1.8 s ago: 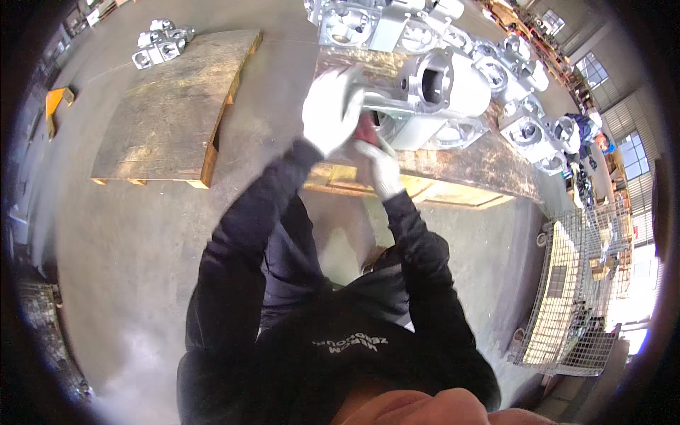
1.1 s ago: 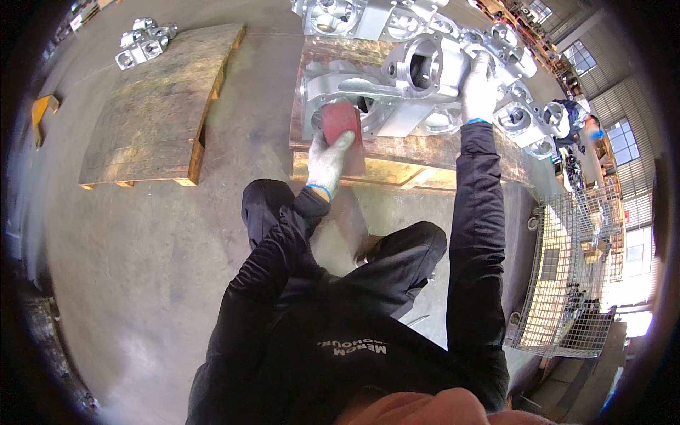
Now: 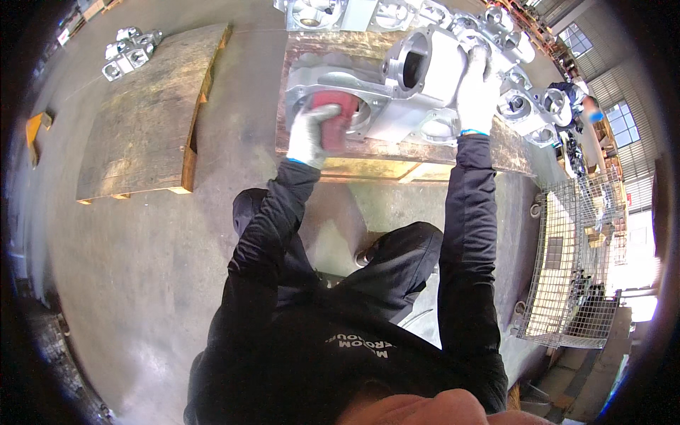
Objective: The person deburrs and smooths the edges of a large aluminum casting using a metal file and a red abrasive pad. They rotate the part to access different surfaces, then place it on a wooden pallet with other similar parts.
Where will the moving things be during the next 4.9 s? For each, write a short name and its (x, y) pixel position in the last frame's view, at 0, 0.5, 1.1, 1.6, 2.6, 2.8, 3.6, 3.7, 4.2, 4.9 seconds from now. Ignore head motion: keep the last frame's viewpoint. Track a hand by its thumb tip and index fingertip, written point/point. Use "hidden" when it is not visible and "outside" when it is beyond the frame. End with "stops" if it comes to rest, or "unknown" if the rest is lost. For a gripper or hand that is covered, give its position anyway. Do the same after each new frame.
large aluminum casting: (399, 96) (402, 99) (400, 96) (409, 81) (404, 108) (406, 105) (398, 97) stops
red abrasive pad: (335, 113) (381, 139) (425, 167) (442, 135) (423, 142) (429, 137) (439, 161) (435, 164) (444, 147) (445, 148)
left hand: (337, 110)/(335, 94) (327, 138)/(332, 128) (416, 182)/(399, 155) (496, 109)/(498, 101) (469, 111)/(465, 105) (469, 108)/(463, 102) (430, 164)/(420, 157) (433, 161)/(428, 159) (447, 139)/(444, 133) (440, 155)/(437, 151)
right hand: (477, 49)/(476, 48) (474, 74)/(486, 64) (423, 175)/(419, 162) (444, 144)/(446, 135) (420, 146)/(423, 147) (431, 136)/(428, 130) (450, 153)/(443, 144) (448, 155)/(439, 147) (466, 103)/(465, 102) (457, 105)/(460, 98)

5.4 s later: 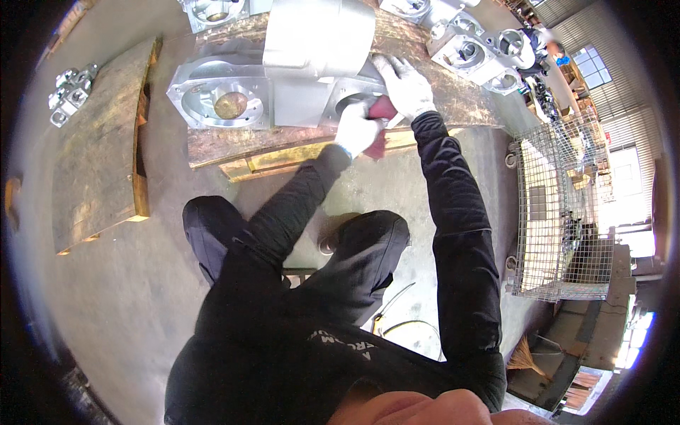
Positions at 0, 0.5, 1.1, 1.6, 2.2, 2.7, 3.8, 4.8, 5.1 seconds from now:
large aluminum casting: (303, 76) (301, 78) (301, 78) (300, 68) (264, 70) (271, 77) (275, 76) (263, 76) (252, 73)
red abrasive pad: (380, 115) (345, 135) (399, 157) (412, 117) (351, 155) (324, 171) (325, 175) (277, 56) (251, 56)
left hand: (381, 119)/(380, 108) (348, 146)/(345, 132) (267, 114)/(254, 92) outside outside outside outside outside outside
right hand: (375, 65)/(384, 54) (391, 154)/(390, 151) (392, 151)/(404, 146) (404, 115)/(404, 113) (360, 179)/(348, 155) (326, 173)/(330, 159) (323, 179)/(327, 159) (303, 88)/(282, 56) (243, 68)/(249, 52)

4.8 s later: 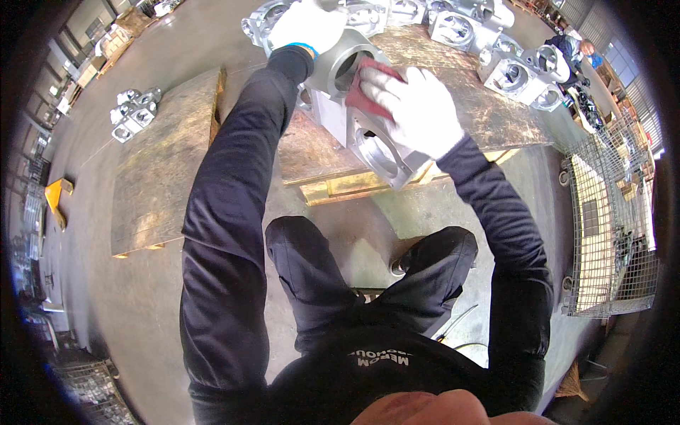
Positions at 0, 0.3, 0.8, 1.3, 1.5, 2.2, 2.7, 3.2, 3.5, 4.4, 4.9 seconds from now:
large aluminum casting: (348, 106) (339, 103) (344, 108) (345, 106) (345, 104) (355, 103) (346, 122) (343, 122) (339, 119) (335, 117) (331, 116)
red abrasive pad: (371, 89) (350, 88) (358, 83) (357, 92) (382, 72) (409, 100) (409, 152) (410, 186) (420, 139) (421, 184) (420, 180)
left hand: (338, 14)/(327, 6) (342, 13)/(327, 5) (331, 27)/(319, 19) (334, 13)/(317, 9) (335, 12)/(318, 8) (316, 12)/(308, 10) (307, 23)/(314, 20) (305, 22)/(314, 19) (304, 22)/(311, 19) (301, 19)/(308, 16) (293, 18)/(301, 17)
right hand: (393, 117)/(375, 89) (346, 97)/(347, 85) (374, 108)/(357, 81) (373, 109)/(367, 91) (373, 79)/(367, 74) (416, 107)/(415, 104) (414, 158)/(409, 147) (416, 198)/(409, 182) (422, 161)/(419, 145) (430, 179)/(422, 180) (424, 185)/(418, 169)

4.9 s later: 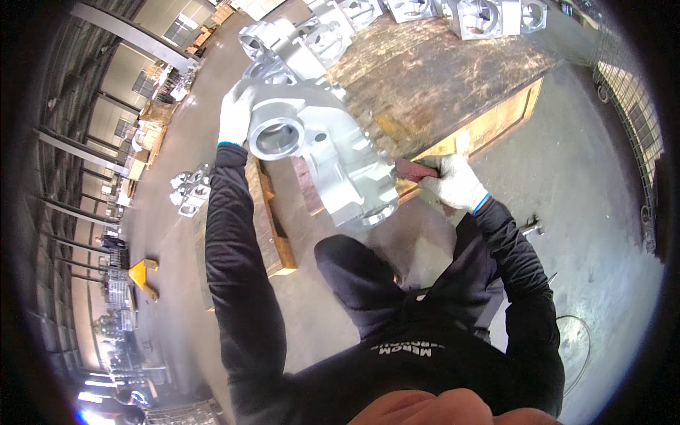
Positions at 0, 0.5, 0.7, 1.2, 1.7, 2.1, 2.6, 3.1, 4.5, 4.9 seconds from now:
red abrasive pad: (414, 171) (345, 74) (338, 86) (341, 81) (342, 64) (369, 103) (464, 110) hidden hidden hidden
left hand: (248, 91)/(256, 84) (255, 94)/(262, 85) (246, 95)/(252, 88) (240, 90)/(251, 81) (240, 87)/(254, 83) (242, 88)/(256, 84) (251, 93)/(254, 81) (250, 83)/(255, 77) (274, 83)/(264, 85) (281, 90)/(273, 91)
right hand: (417, 176)/(412, 161) (341, 75)/(348, 74) (337, 90)/(341, 87) (345, 86)/(348, 86) (350, 74)/(350, 73) (372, 107)/(376, 109) (465, 119)/(460, 106) (517, 266)/(518, 270) (512, 268)/(520, 261) (548, 235)/(556, 228)

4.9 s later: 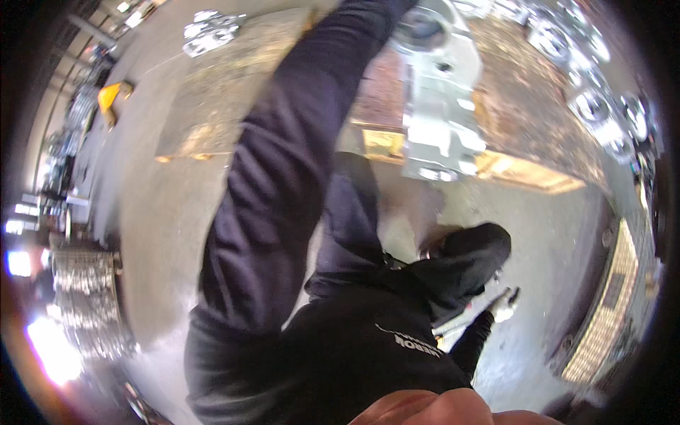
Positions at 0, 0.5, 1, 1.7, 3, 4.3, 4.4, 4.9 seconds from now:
large aluminum casting: (438, 83) (433, 77) (434, 66) (442, 92) (257, 35) (197, 49) stops
left hand: (450, 1)/outside (448, 10)/(439, 5) (445, 14)/(432, 21) (206, 156)/(217, 157) (214, 19)/(220, 28) (190, 44)/(193, 51) (190, 44)/(193, 50) (177, 56)/(177, 61)
right hand: (509, 289)/(516, 288) (521, 143)/(523, 127) (465, 98)/(460, 105) (459, 87)/(459, 92) (307, 29)/(298, 35) (199, 39)/(200, 48) (200, 40)/(200, 48) (219, 52)/(223, 60)

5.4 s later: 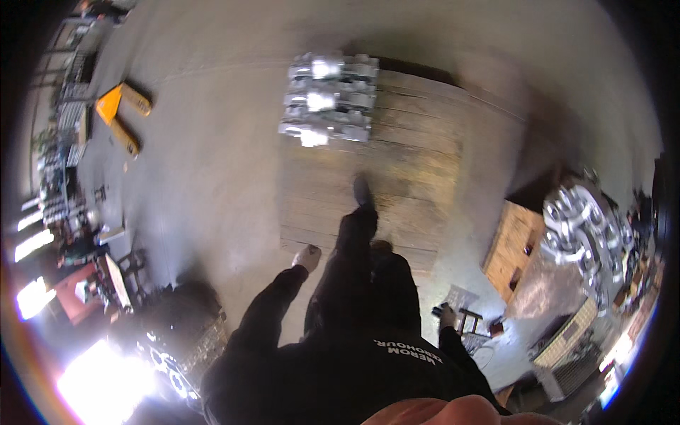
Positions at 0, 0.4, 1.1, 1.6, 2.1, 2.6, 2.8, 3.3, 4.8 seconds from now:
large aluminum casting: (568, 244) (568, 244) (568, 244) (568, 244) (568, 244) (568, 244) (568, 244) (548, 248) (541, 294)
left hand: (319, 249)/(314, 250) (366, 237)/(361, 236) (514, 243)/(511, 240) (486, 299)/(483, 295) (530, 286)/(528, 288) (521, 284)/(518, 275) (522, 254)/(521, 239) (535, 230)/(538, 225) (512, 289)/(520, 284)
right hand: (445, 302)/(440, 304) (427, 347)/(422, 343) (402, 364)/(396, 360) (439, 364)/(436, 360) (467, 367)/(464, 363) (521, 340)/(517, 338) (538, 322)/(536, 319) (535, 315)/(541, 311) (553, 317)/(557, 310)

